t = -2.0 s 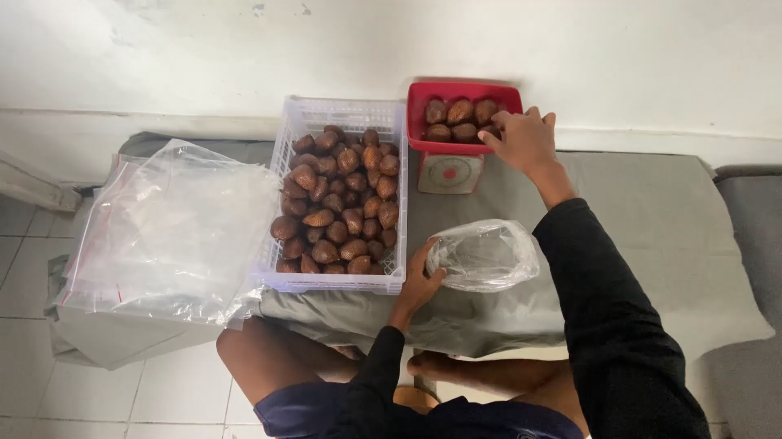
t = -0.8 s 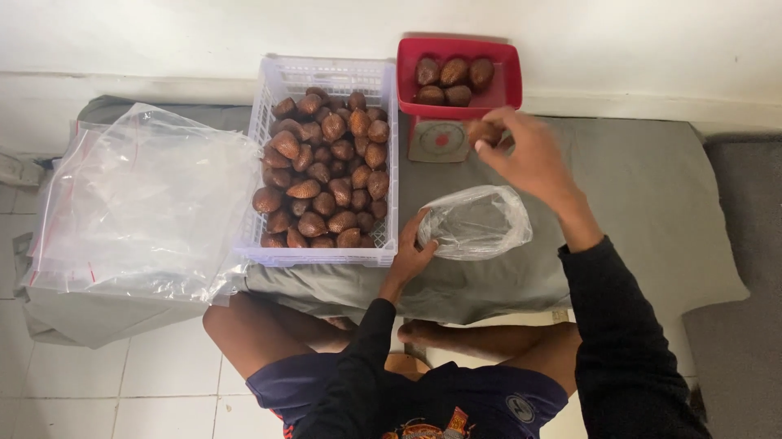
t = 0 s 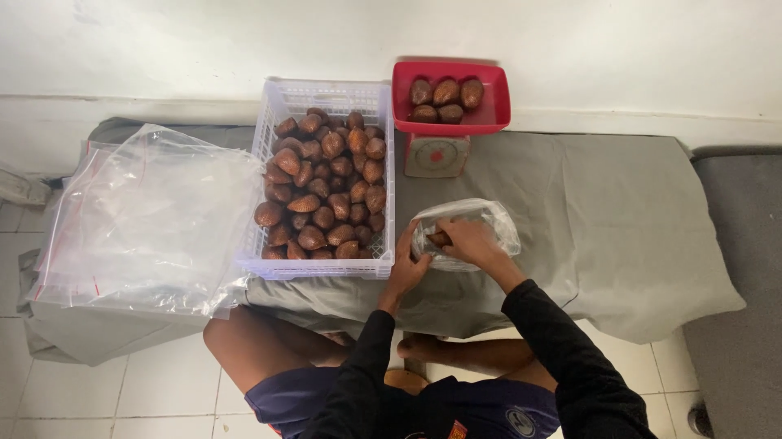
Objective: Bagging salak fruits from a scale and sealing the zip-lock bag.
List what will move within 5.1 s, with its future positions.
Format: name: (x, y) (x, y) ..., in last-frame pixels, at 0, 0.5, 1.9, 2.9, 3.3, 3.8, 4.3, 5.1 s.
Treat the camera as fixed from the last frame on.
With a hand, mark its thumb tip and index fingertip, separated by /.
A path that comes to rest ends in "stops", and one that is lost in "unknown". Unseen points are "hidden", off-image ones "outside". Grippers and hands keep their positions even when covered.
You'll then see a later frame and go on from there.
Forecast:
brown salak fruit: (451, 113) (451, 113) (476, 103) (459, 235) stops
right hand: (444, 248)/(441, 231) (439, 235)/(436, 225) (466, 117)/(487, 95) (464, 247)/(460, 226) (465, 242)/(462, 222) (470, 185)/(468, 182) (483, 103)/(492, 75) (461, 103)/(483, 74)

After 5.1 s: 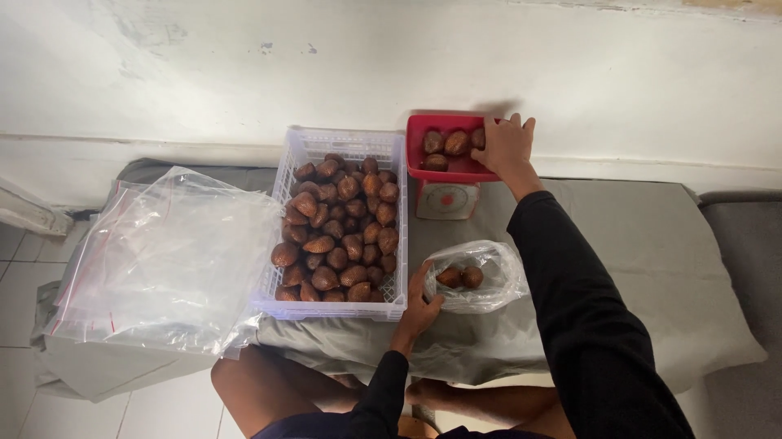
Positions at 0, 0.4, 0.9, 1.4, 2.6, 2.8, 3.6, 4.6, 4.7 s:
brown salak fruit: (479, 138) (493, 148) (485, 265) (480, 262) (483, 268) stops
brown salak fruit: (435, 162) (435, 162) (435, 162) (435, 162) (435, 162) (435, 162) (467, 155) (459, 257) (458, 259)
right hand: (468, 152)/(489, 126) (496, 166)/(497, 134) (487, 283)/(479, 256) (485, 269)/(476, 256) (472, 173)/(476, 167) (435, 163)/(446, 156) (454, 164)/(473, 156) (454, 266)/(464, 252) (453, 265)/(464, 252)

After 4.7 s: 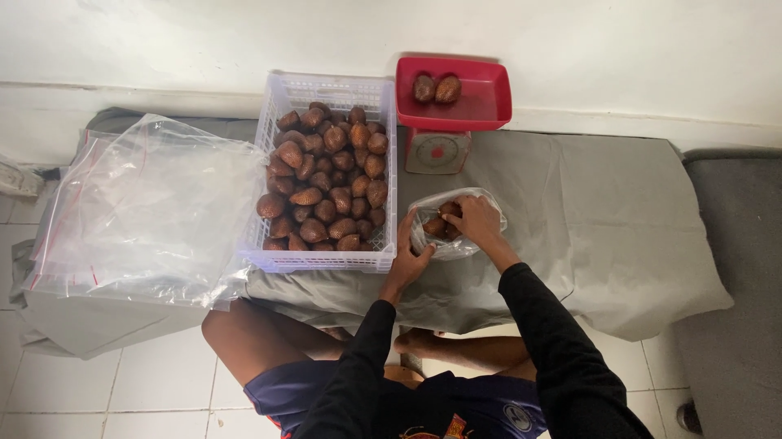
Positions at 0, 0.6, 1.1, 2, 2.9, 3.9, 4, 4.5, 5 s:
brown salak fruit: (447, 89) (447, 89) (450, 90) (460, 198) (444, 240) stops
brown salak fruit: (424, 88) (424, 88) (424, 88) (424, 88) (424, 88) (427, 86) (429, 86) (439, 66) (485, 194)
right hand: (445, 217)/(456, 205) (465, 106)/(467, 95) (451, 108)/(450, 77) (451, 193)/(461, 186) (441, 252)/(440, 236) (418, 103)/(434, 78) (420, 103)/(437, 78) (427, 75)/(446, 63) (480, 207)/(493, 188)

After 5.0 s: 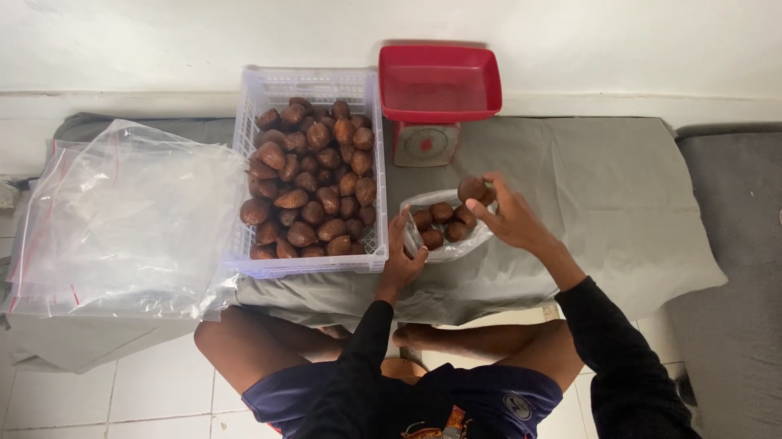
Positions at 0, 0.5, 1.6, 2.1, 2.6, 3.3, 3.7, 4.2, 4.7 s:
clear zip-lock bag: (447, 224) (446, 227) (447, 225) (451, 228) (452, 226) (455, 232) (458, 234) (465, 236) (480, 240)
brown salak fruit: (422, 219) (422, 219) (422, 219) (422, 219) (422, 219) (433, 220) (436, 221) (442, 230) (447, 230)
brown salak fruit: (466, 215) (466, 215) (466, 215) (466, 215) (466, 215) (475, 224) (475, 227) (479, 231) (486, 234)
brown salak fruit: (441, 212) (441, 212) (441, 212) (441, 212) (441, 212) (451, 219) (451, 221) (456, 227) (462, 229)
brown salak fruit: (473, 190) (476, 216) (471, 224) (473, 231) (473, 231) (475, 242) (472, 244) (477, 246) (481, 247)
left hand: (426, 247)/(409, 204) (424, 246)/(407, 202) (425, 247)/(408, 204) (436, 237)/(412, 206) (420, 238)/(399, 229) (401, 212)/(411, 224) (417, 224)/(419, 229) (418, 227)/(411, 225) (418, 236)/(419, 229)
right hand: (469, 203)/(482, 183) (474, 226)/(482, 214) (474, 233)/(478, 216) (482, 212)/(494, 192) (485, 211)/(494, 209) (505, 224)/(494, 231) (504, 237)/(498, 234) (506, 235)/(516, 235) (538, 239)/(547, 243)

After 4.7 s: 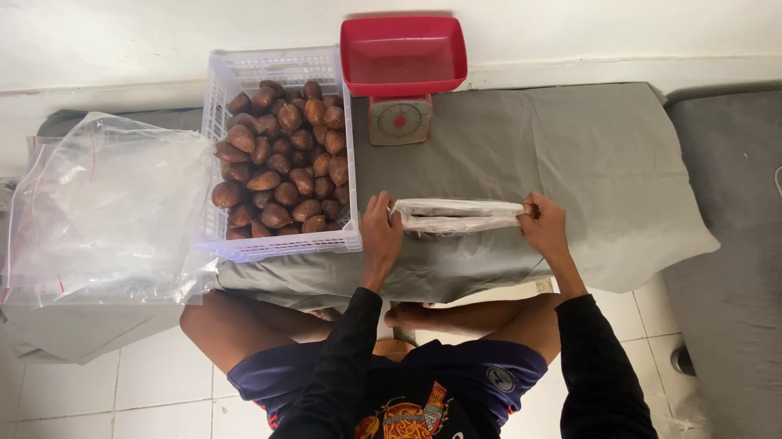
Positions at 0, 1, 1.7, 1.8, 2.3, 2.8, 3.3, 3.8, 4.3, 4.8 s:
clear zip-lock bag: (457, 216) (460, 210) (456, 211) (455, 213) (455, 214) (466, 217) (462, 216) (462, 215) (469, 204) (465, 204)
left hand: (392, 214)/(393, 206) (402, 192)/(409, 197) (412, 203)/(407, 207) (415, 206)/(410, 211) (414, 211)/(405, 211) (401, 214)/(400, 209) (392, 206)/(385, 198) (405, 210)/(398, 203) (417, 206)/(418, 201) (414, 209)/(407, 204)
right hand: (518, 212)/(527, 216) (530, 198)/(514, 207) (507, 209)/(509, 211) (504, 212)/(506, 214) (502, 212)/(511, 212) (527, 217)/(537, 220) (531, 219)/(530, 207) (522, 219)/(526, 217) (541, 192)/(534, 209) (524, 206)/(528, 201)

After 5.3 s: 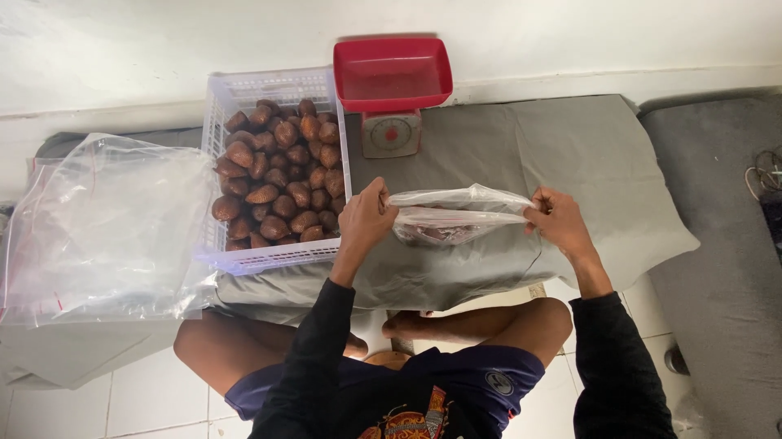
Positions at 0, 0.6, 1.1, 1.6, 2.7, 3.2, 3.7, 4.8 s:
clear zip-lock bag: (456, 215) (448, 206) (440, 205) (445, 208) (441, 203) (446, 211) stops
left hand: (392, 210)/(384, 206) (376, 186)/(371, 181) (372, 193)/(364, 185) (385, 187)/(381, 194) (386, 201)/(376, 202) (373, 208)/(367, 203) (365, 188)/(363, 184) (371, 199)/(369, 186)
right hand: (524, 212)/(534, 215) (526, 197)/(525, 187) (508, 203)/(507, 201) (505, 212)/(503, 206) (504, 207)/(513, 209) (516, 216)/(530, 220) (541, 202)/(549, 194) (512, 206)/(517, 200)

